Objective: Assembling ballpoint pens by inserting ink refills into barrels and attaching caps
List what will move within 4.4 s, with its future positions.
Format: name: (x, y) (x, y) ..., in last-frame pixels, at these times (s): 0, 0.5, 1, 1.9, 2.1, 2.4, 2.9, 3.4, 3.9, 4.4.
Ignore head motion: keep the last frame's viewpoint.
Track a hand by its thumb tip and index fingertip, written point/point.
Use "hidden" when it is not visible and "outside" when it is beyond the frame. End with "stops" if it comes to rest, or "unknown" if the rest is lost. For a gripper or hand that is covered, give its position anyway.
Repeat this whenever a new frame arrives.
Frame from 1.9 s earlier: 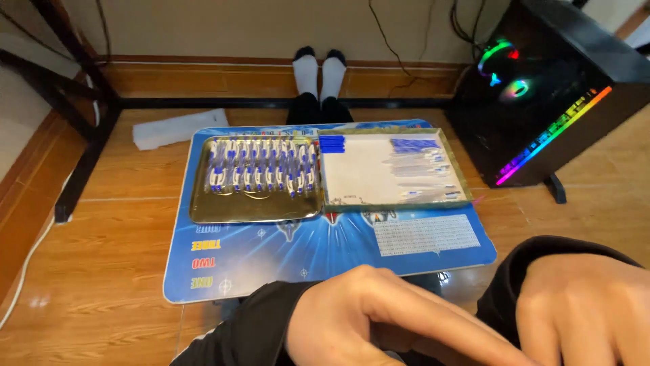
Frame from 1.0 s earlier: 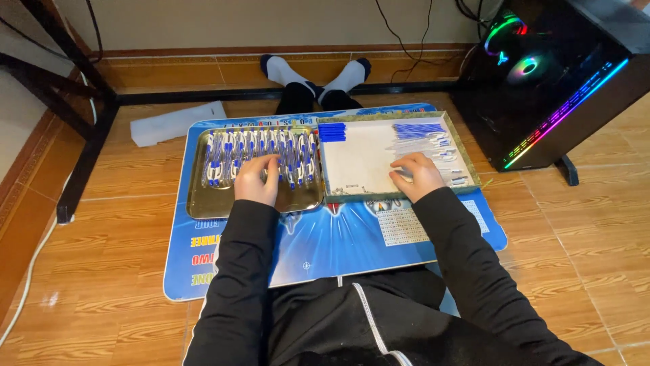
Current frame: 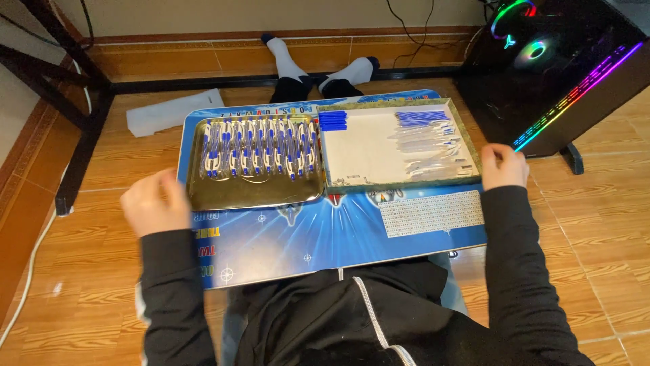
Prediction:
blue lap table: (327, 187) (332, 193) (332, 195) (336, 197) (331, 192) stops
clear pen barrel with white clip: hidden hidden hidden (428, 166) (421, 153) (370, 163) (304, 185) (291, 199) (300, 202) (300, 181)
left hand: (168, 175)/(171, 176) (171, 202)/(169, 214) (174, 205)/(167, 211) (170, 207)/(161, 206) (191, 190)/(188, 180) (345, 203)/(332, 165) (280, 176)/(280, 169) (266, 177)/(275, 172) (280, 175)/(290, 171) (297, 151)/(302, 148)
right hand: (480, 151)/(488, 151) (483, 170)/(489, 190) (481, 173)/(502, 162) (425, 166)/(424, 159) (417, 151)/(419, 138) (399, 160)/(394, 149) (356, 202)/(354, 187) (366, 196)/(364, 187) (370, 199)/(368, 194) (367, 198)/(369, 193)

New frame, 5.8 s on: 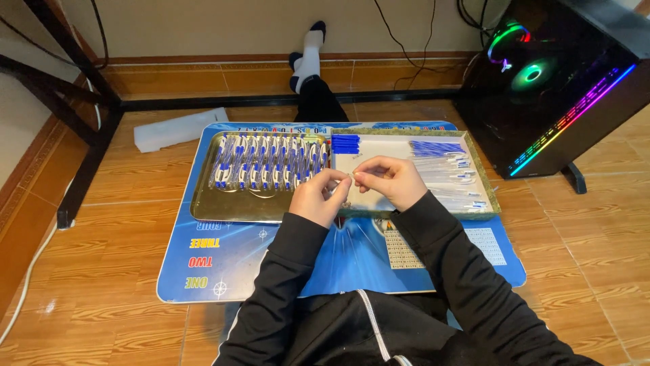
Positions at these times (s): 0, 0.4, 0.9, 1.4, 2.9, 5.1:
clear pen barrel with white clip: (333, 187) (335, 183) (335, 186) (321, 183) (326, 176) hidden
left hand: (346, 185)/(347, 183) (348, 184)/(348, 175) (349, 181)/(351, 178) (339, 177)/(340, 165) (342, 171)/(344, 170) outside
right hand: (358, 178)/(356, 169) (359, 177)/(355, 170) (357, 178)/(350, 161) (378, 151)/(375, 150) (359, 157)/(356, 150) unknown

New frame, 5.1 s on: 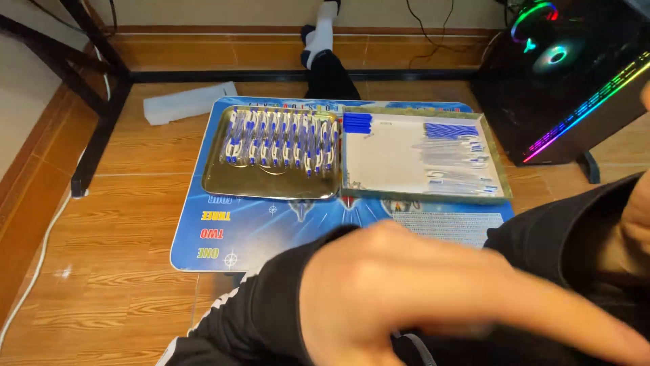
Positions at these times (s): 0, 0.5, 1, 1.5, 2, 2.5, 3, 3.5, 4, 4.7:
clear pen barrel with white clip: hidden hidden hidden (328, 167) (330, 150) (324, 154) (348, 159) stops
blue pen cap: hidden hidden hidden hidden hidden (352, 138) (381, 147) (381, 149) (377, 151) (363, 153)
left hand: outside/(543, 323) (448, 336)/(502, 280) (398, 250)/(430, 196) (325, 138)/(336, 122) (333, 136)/(333, 131) (339, 151)/(340, 143) (363, 157)/(364, 152) (367, 159)/(365, 153) (369, 163)/(369, 156) (363, 156)/(362, 157)

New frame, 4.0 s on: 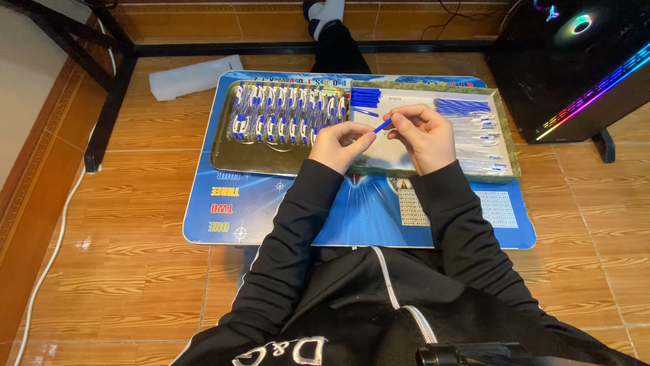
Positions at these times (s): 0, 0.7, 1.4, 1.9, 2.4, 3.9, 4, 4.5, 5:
clear pen barrel with white clip: (353, 137) (352, 137) (240, 94) (238, 100) (239, 99) (234, 116) stops
blue pen cap: (383, 125) (368, 128) hidden hidden hidden hidden hidden hidden hidden
clear pen barrel with white clip: hidden hidden hidden hidden hidden (379, 123) (369, 121) (334, 114) (332, 116)
left hand: (374, 138)/(374, 131) (368, 131)/(367, 132) (243, 100)/(234, 85) (241, 110)/(237, 101) (240, 99)/(238, 97) (359, 148)/(355, 124) (344, 138)/(345, 128) (295, 119)/(306, 128) (287, 117)/(299, 125)
right hand: (397, 113)/(396, 110) (381, 118)/(372, 124) (385, 133)/(374, 136) (383, 137)/(373, 139) (384, 140)/(378, 136) (403, 117)/(398, 109) (394, 108)/(391, 104) (363, 136)/(374, 115) (388, 130)/(384, 125)

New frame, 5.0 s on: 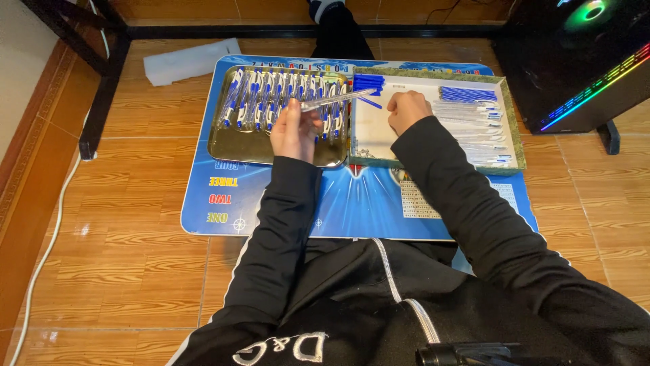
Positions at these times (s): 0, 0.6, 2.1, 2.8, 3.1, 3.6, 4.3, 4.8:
clear pen barrel with white clip: (337, 99) (353, 122) (352, 123) (350, 124) (351, 123) (356, 126) (356, 129) (359, 131)
thin blue ink refill: hidden hidden hidden hidden (467, 92) (409, 118) (394, 116) (371, 125)
left hand: (291, 99)/(302, 108) (372, 121)/(377, 112) (371, 119)/(374, 117) (369, 117)/(375, 115) (368, 116)/(374, 113) (377, 121)/(379, 116) (370, 129)/(371, 124) (376, 131)/(375, 124)
right hand: (394, 116)/(390, 110) (391, 102)/(380, 94) (422, 78)/(420, 76) (455, 97)/(456, 91) (459, 91)/(460, 88) (402, 122)/(399, 118) (420, 113)/(413, 107) (380, 122)/(370, 106)

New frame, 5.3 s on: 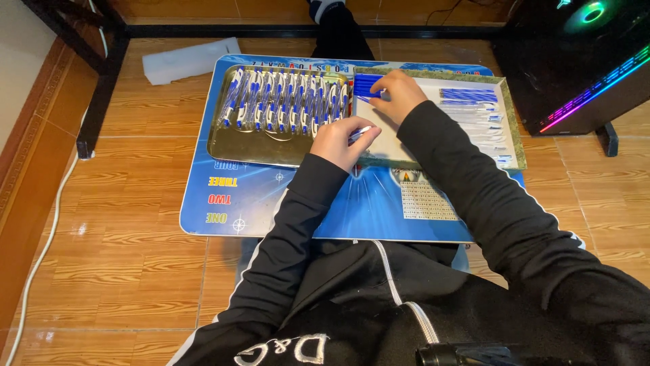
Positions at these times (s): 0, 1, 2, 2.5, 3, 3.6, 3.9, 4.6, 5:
blue pen cap: (368, 95) (365, 98) (368, 93) (394, 121) (388, 107) (387, 107) (381, 110) (374, 117) (380, 118)
left hand: (375, 131)/(373, 129) (380, 138)/(378, 135) (380, 138)/(377, 134) (372, 126)/(372, 116) (372, 123)/(376, 111) (374, 121)/(374, 113) stops
right hand: (372, 102)/(373, 91) (367, 105)/(369, 98) (376, 95)/(373, 87) (385, 123)/(383, 111) (384, 111)/(380, 107) (381, 114)/(379, 106) (391, 102)/(391, 95) (380, 121)/(376, 114) (386, 120)/(382, 110)

